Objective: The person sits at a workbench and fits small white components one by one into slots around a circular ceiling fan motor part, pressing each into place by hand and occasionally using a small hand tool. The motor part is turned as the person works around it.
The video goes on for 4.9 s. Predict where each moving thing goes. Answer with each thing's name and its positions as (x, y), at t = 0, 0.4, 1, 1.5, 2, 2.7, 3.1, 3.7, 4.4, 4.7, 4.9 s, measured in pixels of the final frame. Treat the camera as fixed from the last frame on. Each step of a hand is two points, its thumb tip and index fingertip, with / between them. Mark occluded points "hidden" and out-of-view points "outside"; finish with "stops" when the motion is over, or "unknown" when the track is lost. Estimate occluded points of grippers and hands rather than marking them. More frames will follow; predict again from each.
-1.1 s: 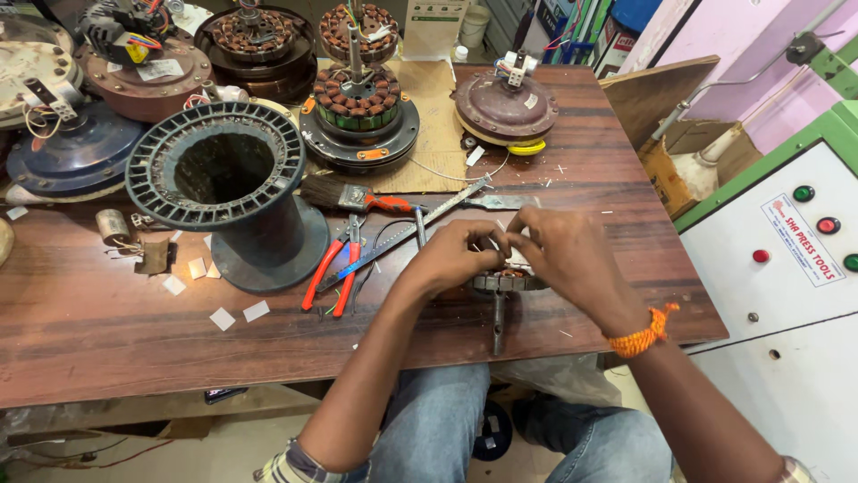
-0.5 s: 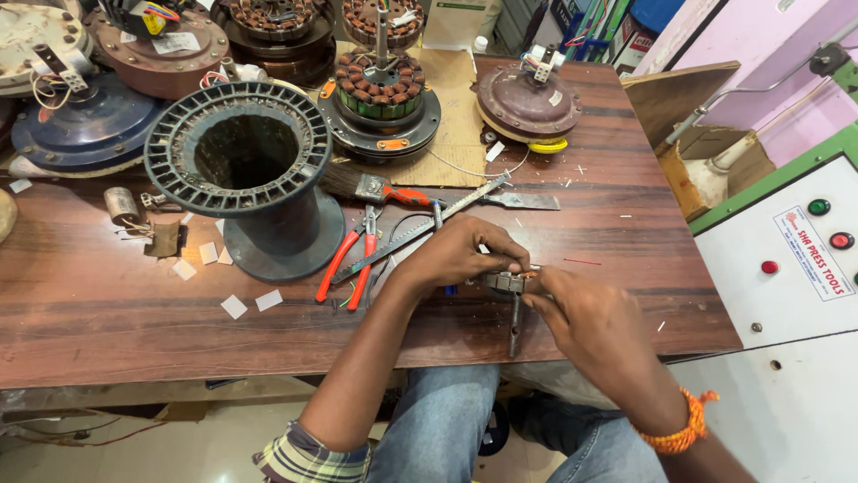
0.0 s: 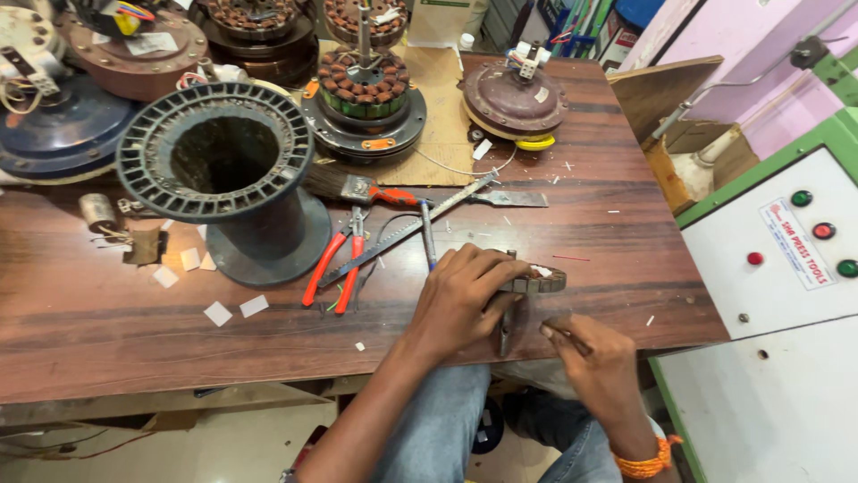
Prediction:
left hand: (513, 302)/(527, 266) (510, 302)/(522, 270) (518, 305)/(523, 267) (522, 263)/(523, 254) (502, 269)/(514, 262) (517, 300)/(525, 266) (513, 301)/(521, 267) (521, 260)/(527, 252) (515, 277)/(520, 252) (517, 300)/(530, 264) (506, 299)/(522, 266)
right hand: (550, 330)/(554, 324) (558, 286)/(567, 283) (553, 256)/(565, 252) (524, 250)/(537, 243) (522, 300)/(528, 293) (581, 321)/(583, 314) (563, 278)/(570, 273) (520, 242)/(538, 237) (514, 332)/(515, 325) (564, 324)/(570, 320) (561, 310)/(572, 308)

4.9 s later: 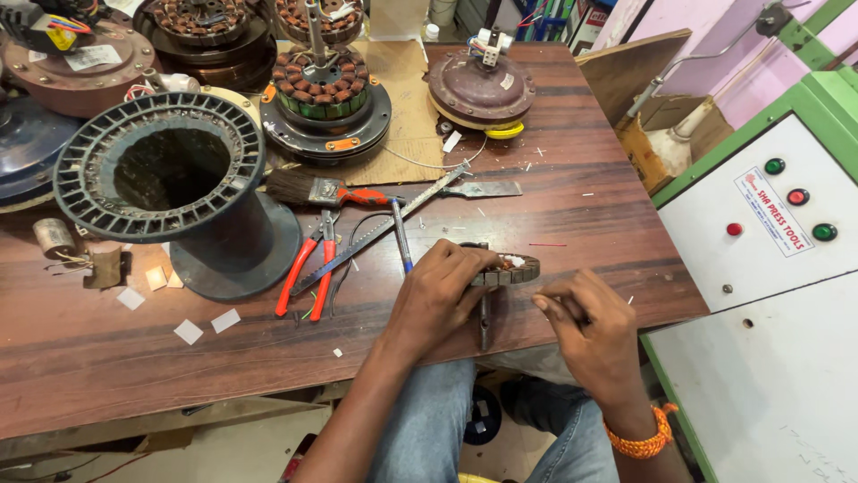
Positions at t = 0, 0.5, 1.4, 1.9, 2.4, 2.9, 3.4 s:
left hand: (483, 292)/(495, 258) (485, 292)/(495, 259) (498, 252)/(505, 240) (480, 265)/(489, 255) (498, 295)/(496, 254) (485, 292)/(493, 256) (497, 255)/(484, 223)
right hand: (538, 298)/(548, 296) (521, 274)/(532, 268) (499, 230)/(514, 224) (490, 295)/(501, 287) (528, 308)/(531, 303) (527, 278)/(527, 271) (488, 230)/(504, 223)

